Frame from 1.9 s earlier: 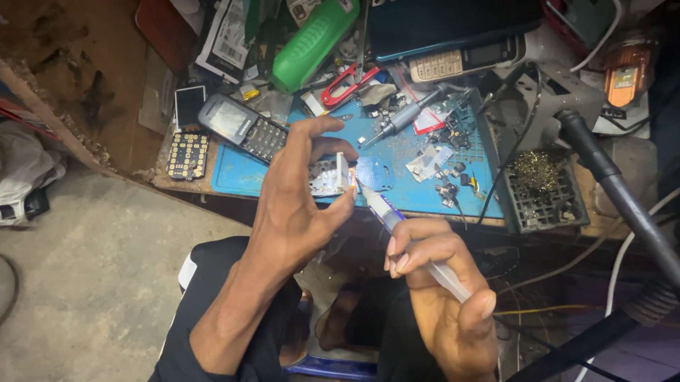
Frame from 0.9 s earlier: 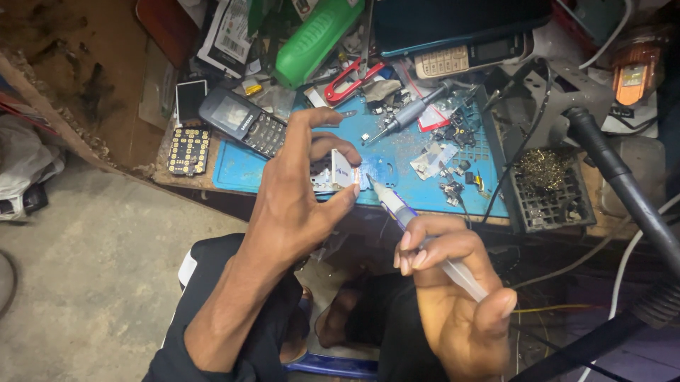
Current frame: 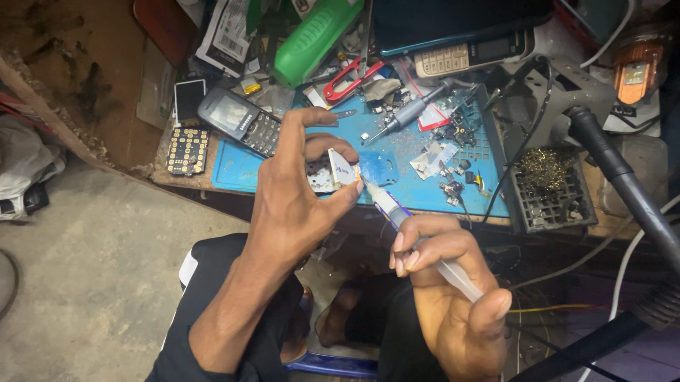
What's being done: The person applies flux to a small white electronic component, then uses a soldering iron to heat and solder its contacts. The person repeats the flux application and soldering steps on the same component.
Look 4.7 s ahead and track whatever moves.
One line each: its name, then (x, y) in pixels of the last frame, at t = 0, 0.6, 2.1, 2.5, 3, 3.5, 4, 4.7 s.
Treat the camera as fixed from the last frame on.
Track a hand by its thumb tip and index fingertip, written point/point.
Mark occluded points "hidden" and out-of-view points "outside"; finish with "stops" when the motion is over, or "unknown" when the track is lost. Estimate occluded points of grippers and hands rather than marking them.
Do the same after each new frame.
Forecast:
flux syringe with purple label: (421, 239) (420, 233) (423, 224) (429, 224) (425, 226) (430, 232) (425, 228) (427, 234)
right hand: (516, 294)/(412, 261) (512, 285)/(415, 269) (522, 266)/(425, 268) (530, 266)/(434, 263) (528, 270)/(433, 265) (531, 277)/(432, 269) stops

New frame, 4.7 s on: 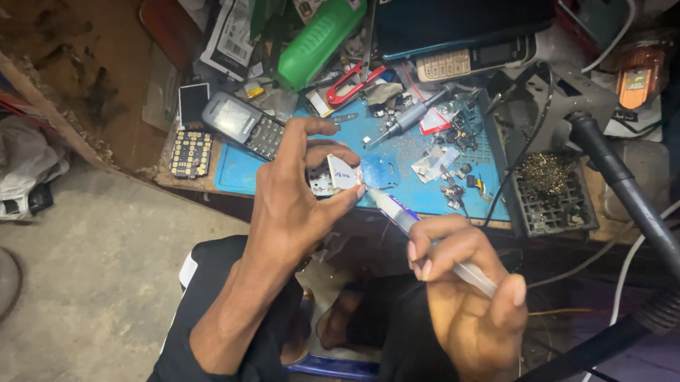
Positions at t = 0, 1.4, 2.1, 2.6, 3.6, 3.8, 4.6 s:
flux syringe with purple label: (427, 238) (422, 227) (419, 227) (418, 223) (421, 224) (428, 230) (428, 236)
right hand: (526, 281)/(430, 278) (513, 269)/(422, 264) (513, 267)/(423, 270) (513, 257)/(419, 265) (521, 263)/(427, 262) (529, 269)/(432, 267) (527, 278)/(430, 277)

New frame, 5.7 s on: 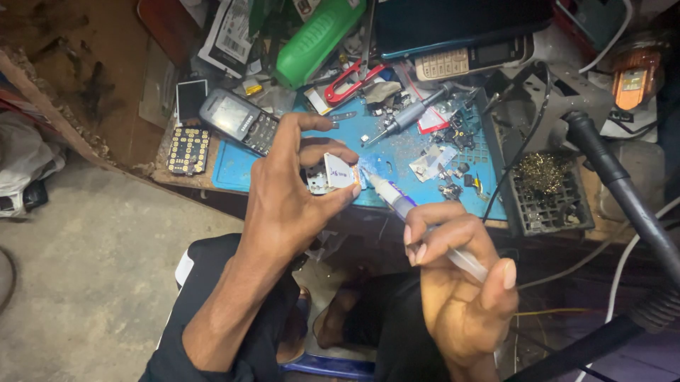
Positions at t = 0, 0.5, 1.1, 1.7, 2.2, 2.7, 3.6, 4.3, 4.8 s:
flux syringe with purple label: (421, 222) (418, 220) (426, 231) (427, 226) (423, 218) (427, 229) (431, 232) (425, 236) (419, 217)
right hand: (513, 266)/(421, 262) (511, 260)/(421, 259) (525, 269)/(431, 272) (530, 263)/(436, 265) (521, 252)/(430, 256) (531, 265)/(435, 265) (535, 265)/(438, 269) (530, 272)/(433, 275) (509, 258)/(420, 254)

